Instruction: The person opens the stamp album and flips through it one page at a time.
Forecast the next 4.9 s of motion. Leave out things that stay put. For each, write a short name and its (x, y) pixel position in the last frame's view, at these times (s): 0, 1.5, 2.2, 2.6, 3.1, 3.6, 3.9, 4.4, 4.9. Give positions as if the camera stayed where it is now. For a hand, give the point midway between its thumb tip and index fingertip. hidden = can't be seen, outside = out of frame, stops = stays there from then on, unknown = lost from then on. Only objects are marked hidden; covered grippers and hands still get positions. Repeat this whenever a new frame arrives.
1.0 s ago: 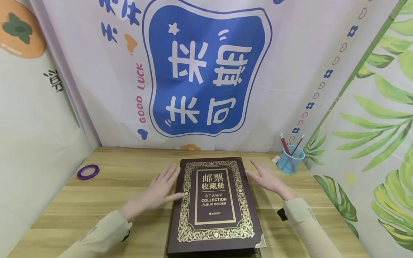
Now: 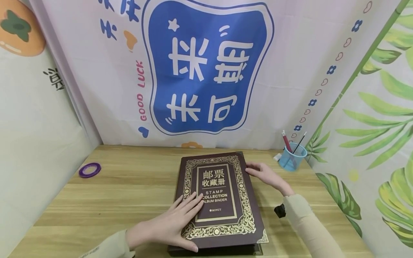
maroon stamp album binder: (216, 201) (197, 196) (181, 201) (172, 203) (171, 203) (180, 201) (183, 201) (187, 200) (188, 200)
left hand: (196, 223) (205, 144) (166, 138) (128, 139) (111, 145) (105, 159) (105, 173) (108, 185) (116, 187)
right hand: (239, 166) (204, 133) (226, 156) (229, 183) (229, 192) (237, 187) (239, 186) unknown

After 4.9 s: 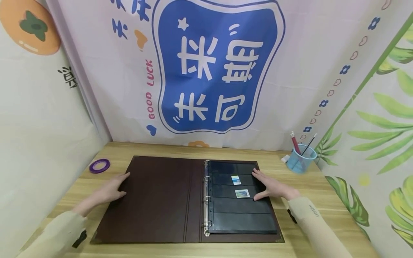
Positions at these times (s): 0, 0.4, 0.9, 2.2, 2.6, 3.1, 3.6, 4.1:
left hand: (124, 183) (148, 178) (178, 188) (185, 194) unknown
right hand: (246, 184) (246, 176) (246, 173) (243, 173) (243, 174) (243, 176) (244, 176) (251, 170)

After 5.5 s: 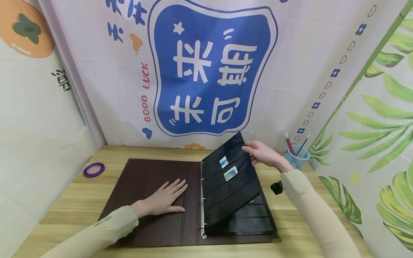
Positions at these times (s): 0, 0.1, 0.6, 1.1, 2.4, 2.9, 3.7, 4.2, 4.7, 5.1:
black album page with two blue stamps: (228, 183) (227, 183) (225, 181) (220, 181) (170, 186) (169, 195) (171, 198) stops
black album page with blue and green stamps: (248, 219) (248, 219) (248, 219) (248, 219) (248, 219) (248, 219) (248, 219) (248, 219) (237, 198) (237, 198)
right hand: (239, 151) (235, 150) (233, 147) (225, 155) (231, 166) (239, 174) (242, 178) unknown

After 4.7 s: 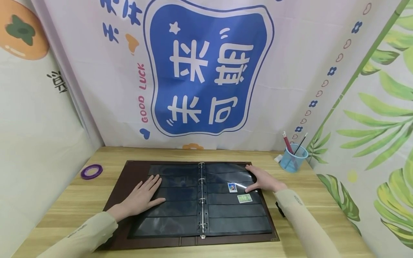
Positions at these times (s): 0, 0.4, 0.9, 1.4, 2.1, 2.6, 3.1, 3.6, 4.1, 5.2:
black album page with blue and green stamps: (236, 198) (235, 198) (235, 197) (234, 194) (231, 184) (226, 182) (227, 184) (225, 183) (223, 182) (198, 182)
right hand: (239, 177) (239, 179) (242, 171) (245, 167) (241, 152) (235, 145) (233, 147) (231, 155) unknown

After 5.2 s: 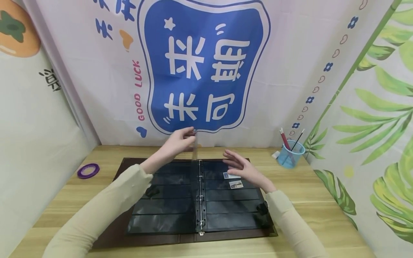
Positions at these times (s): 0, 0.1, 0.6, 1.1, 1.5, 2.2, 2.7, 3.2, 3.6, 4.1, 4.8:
black album page with blue and green stamps: (195, 179) (186, 179) (163, 188) (165, 195) (167, 195) stops
black album page with two wide white stamps: (234, 196) (234, 196) (234, 196) (234, 196) (234, 196) (234, 196) (233, 195) (234, 194) (234, 193) (233, 187) (227, 181)
left hand: (188, 133) (179, 134) (146, 154) (140, 172) (143, 176) (151, 183) unknown
right hand: (220, 160) (223, 161) (234, 166) (236, 170) (236, 172) (236, 172) (236, 172) (238, 169) (243, 171) (241, 164) (236, 147)

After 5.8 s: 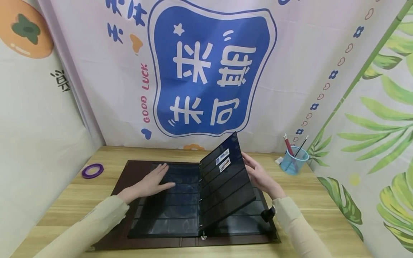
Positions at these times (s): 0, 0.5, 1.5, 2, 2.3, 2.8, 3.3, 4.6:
black album page with two wide white stamps: (225, 183) (223, 183) (202, 180) (171, 187) (167, 192) (169, 197) stops
left hand: (167, 174) (217, 148) (200, 136) (160, 146) (147, 158) (144, 174) (146, 179) unknown
right hand: (235, 157) (230, 157) (225, 162) (234, 171) (238, 174) (240, 178) stops

